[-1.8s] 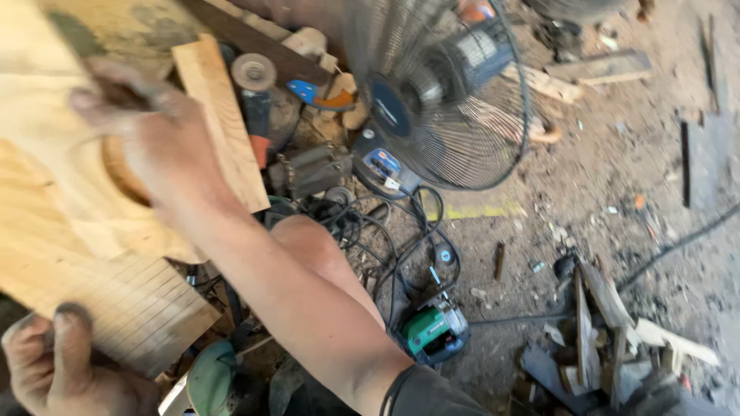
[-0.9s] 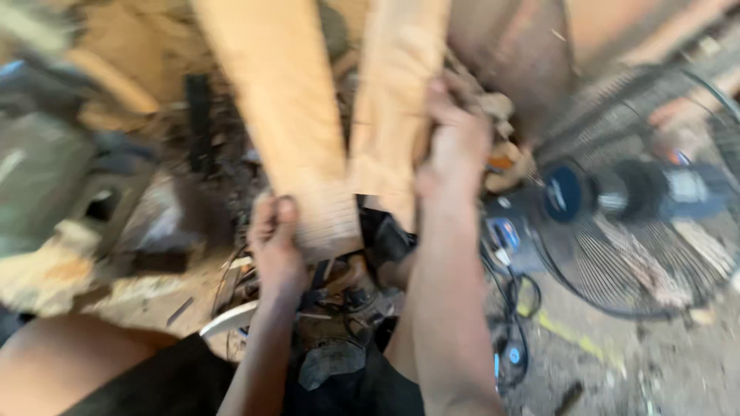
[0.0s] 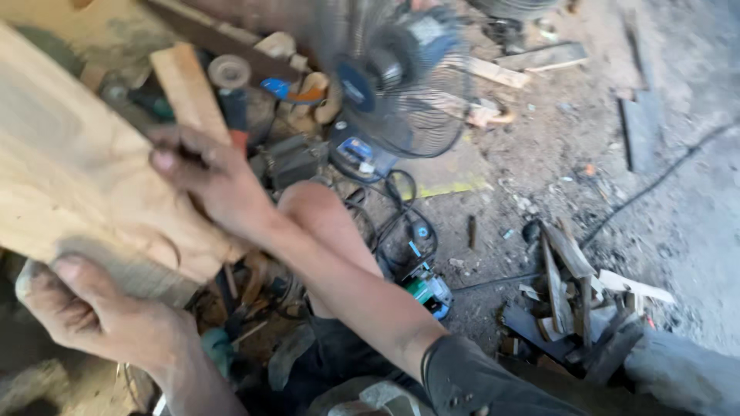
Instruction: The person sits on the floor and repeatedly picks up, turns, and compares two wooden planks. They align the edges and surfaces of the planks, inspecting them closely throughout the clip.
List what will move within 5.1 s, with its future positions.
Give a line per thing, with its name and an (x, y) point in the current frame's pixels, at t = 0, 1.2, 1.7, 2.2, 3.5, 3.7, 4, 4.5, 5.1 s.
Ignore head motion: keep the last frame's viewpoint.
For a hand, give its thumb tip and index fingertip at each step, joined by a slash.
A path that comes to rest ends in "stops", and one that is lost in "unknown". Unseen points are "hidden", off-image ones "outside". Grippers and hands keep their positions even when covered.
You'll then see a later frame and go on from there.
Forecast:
wide pale wooden plank: (64, 231) hidden hidden hidden (100, 189) (84, 204) (76, 209) (80, 236) (75, 252)
carved wooden piece with semicircular notch: (87, 162) hidden hidden hidden (134, 185) (116, 200) (95, 209) (107, 225) (103, 242)
curved wooden piece with hooked tip: (449, 105) (449, 105) (436, 104) (563, 95) (148, 127) (130, 145) (125, 160) (106, 185) (150, 186)
right hand: (158, 158)/(151, 143) (479, 118)/(477, 120) (475, 111)/(476, 111) (553, 172)/(561, 161) (253, 170)/(257, 147) (242, 198)/(238, 179) (218, 239)/(214, 180) (190, 246)/(172, 217) (199, 247)/(197, 210)

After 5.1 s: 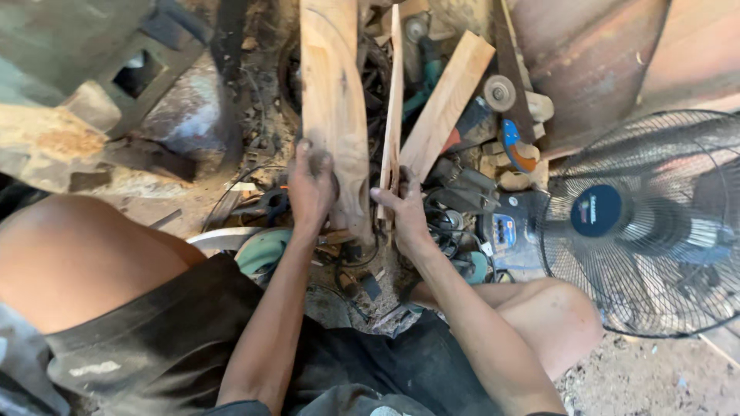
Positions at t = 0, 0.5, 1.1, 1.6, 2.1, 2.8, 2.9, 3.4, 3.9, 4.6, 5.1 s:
carved wooden piece with semicircular notch: (343, 121) (345, 119) (334, 82) stops
curved wooden piece with hooked tip: (393, 113) (477, 117) (472, 113) (466, 116) (476, 108) (454, 10) (447, 10) (414, 75) (425, 55) (407, 90) (422, 43)
wooden plank with one dark face: (445, 106) (445, 106) (445, 106) (445, 106) (445, 106) (403, 18) (401, 23) (372, 62) (386, 47) (366, 70) (385, 41)
left hand: (329, 151)/(308, 131) (324, 149)/(307, 134) (389, 221)/(388, 210) (480, 319)/(487, 313) (438, 283)/(449, 280) (396, 80)/(396, 48) (400, 87)/(402, 55) (377, 80)/(389, 62) (378, 85)/(389, 63) (363, 87)/(380, 69) (379, 99)/(391, 75)
right hand: (375, 189)/(397, 161) (430, 162)/(466, 158) (419, 157)/(444, 152) (413, 145)/(453, 146) (437, 141)/(449, 129) (402, 178)/(457, 120) (401, 178)/(457, 121) (419, 179)/(449, 114) (401, 180)/(445, 114) (420, 166)/(441, 109) (407, 172)/(438, 116)

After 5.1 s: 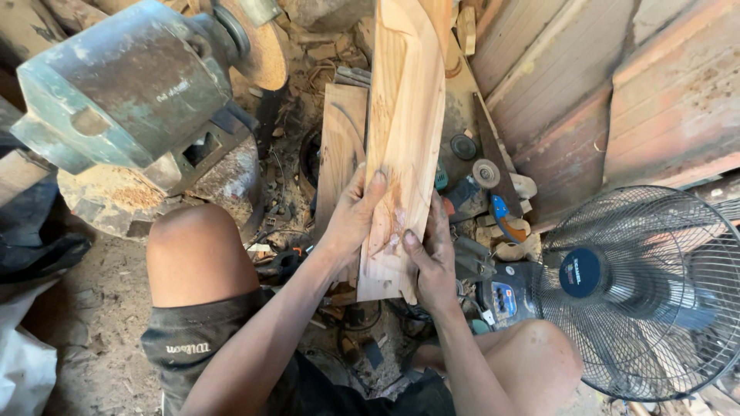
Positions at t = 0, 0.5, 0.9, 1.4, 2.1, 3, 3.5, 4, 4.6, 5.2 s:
curved wooden piece with hooked tip: (414, 139) (423, 130) (528, 145) (504, 160) (474, 171) (427, 160) (661, 269) (662, 279) (496, 173) (453, 190)
wooden plank with one dark face: (387, 136) (399, 141) (360, 161) (389, 168) (422, 157) (405, 208) (414, 240) (425, 245) (401, 169) (428, 184)
left hand: (381, 178)/(391, 160) (396, 191)/(405, 180) (359, 172)/(387, 165) (370, 176)/(382, 168) (384, 194)/(378, 167) (397, 213)/(414, 203) (374, 243)/(399, 220) (385, 259)/(399, 238) (374, 157)/(419, 185) (413, 207)/(406, 175)
right hand: (405, 236)/(430, 192) (382, 244)/(437, 193) (475, 226)/(498, 189) (485, 226)/(482, 193) (489, 234)/(459, 210) (441, 254)/(456, 188) (631, 267)/(738, 284) (722, 305)/(721, 273) (464, 239)/(492, 202) (455, 229)/(430, 210)

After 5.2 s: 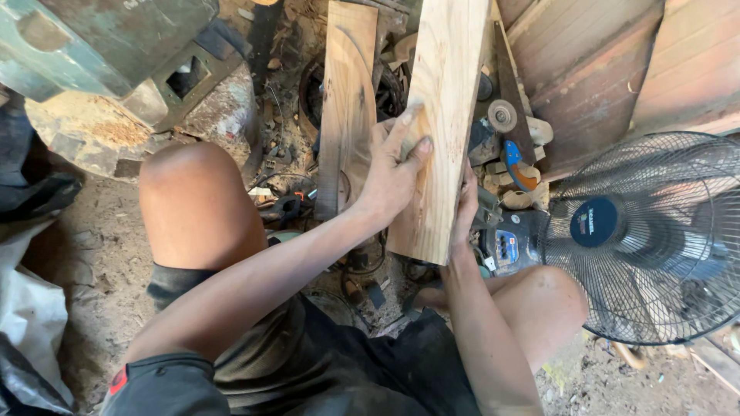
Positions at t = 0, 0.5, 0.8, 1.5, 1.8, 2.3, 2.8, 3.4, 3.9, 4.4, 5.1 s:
curved wooden piece with hooked tip: (472, 127) (501, 62) (523, 12) (483, 116) (481, 118) (477, 127) (525, 99) (420, 117) (413, 119) (403, 123) (400, 126)
wooden plank with one dark face: (441, 121) (441, 124) (444, 123) (389, 122) (394, 125) (406, 133) (412, 107) (385, 113) (383, 102) (371, 111) (373, 110)
left hand: (427, 145)/(420, 107) (425, 151)/(404, 106) (424, 159)/(410, 112) (414, 137)/(434, 154) (409, 137)/(436, 162) (385, 107)/(408, 120) (380, 103)/(390, 114) (376, 99)/(386, 108) (377, 107)/(388, 109) (365, 95)/(373, 99) (371, 96)/(385, 95)
right hand: (471, 170)/(444, 149) (473, 171)/(446, 155) (462, 174)/(452, 144) (516, 163)/(480, 140) (522, 164)/(484, 136) (512, 163)/(478, 139) (515, 165)/(515, 138) (432, 170)/(450, 137) (424, 170)/(445, 139) (397, 205)/(440, 151) (413, 196)/(451, 143)

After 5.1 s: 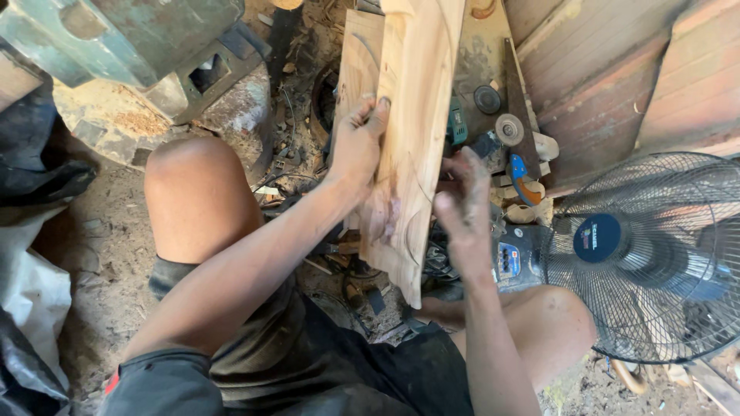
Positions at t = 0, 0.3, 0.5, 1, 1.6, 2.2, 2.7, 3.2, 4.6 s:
curved wooden piece with hooked tip: (413, 133) (420, 108) (435, 93) (449, 129) (413, 138) (428, 122) (406, 137) (413, 125) hidden
wooden plank with one dark face: (387, 116) (387, 100) (399, 98) (392, 127) (387, 131) (400, 120) (379, 260) (381, 101) (440, 130)
left hand: (386, 102)/(400, 102) (388, 111)/(398, 107) (389, 106)/(394, 100) (371, 99)/(419, 118) (396, 106)/(426, 116) (423, 137)/(424, 122) (402, 115)/(417, 113) (410, 116)/(426, 114) (430, 121)/(417, 88)
right hand: (423, 201)/(463, 151) (409, 198)/(447, 158) (425, 192)/(457, 164) (462, 170)/(469, 150) (394, 185)/(434, 145) (386, 187)/(445, 142) (431, 202)/(448, 153) (402, 231)/(448, 158) (454, 234)/(406, 191)

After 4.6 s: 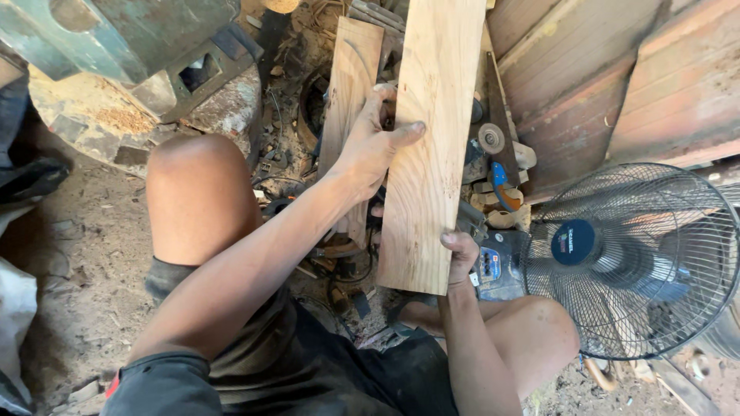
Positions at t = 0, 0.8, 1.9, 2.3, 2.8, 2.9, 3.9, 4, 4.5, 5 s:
wide pale wooden plank: (339, 110) (339, 110) (339, 110) (339, 110) (339, 110) (339, 110) (334, 142) (334, 144) (340, 145) (340, 145)
carved wooden piece with semicircular notch: (361, 98) (361, 98) (361, 98) (361, 98) (361, 98) (361, 98) (360, 150) (360, 152) (362, 159) (363, 158)
curved wooden piece with hooked tip: hidden (393, 123) hidden hidden hidden hidden hidden hidden hidden (401, 165)
wooden plank with one dark face: (431, 139) (378, 130) (416, 165) (416, 167) (430, 163) (452, 165) (402, 210) (398, 213) (392, 215) (383, 218)
left hand: (422, 129)/(409, 98) (384, 100)/(394, 105) (409, 122)/(398, 121) (413, 131)/(402, 130) (404, 118)/(402, 124) (384, 116)/(379, 115) (338, 160)/(306, 137) (337, 159)/(305, 136) (334, 161)/(306, 143) (335, 161)/(308, 143)
right hand: (445, 239)/(397, 197) (435, 243)/(395, 178) (417, 218)/(411, 209) (411, 218)/(402, 200) (425, 204)/(432, 188) (447, 198)/(455, 190) (406, 219)/(407, 215) (401, 223)/(403, 219) (396, 235)/(401, 234) (372, 229)/(379, 219)

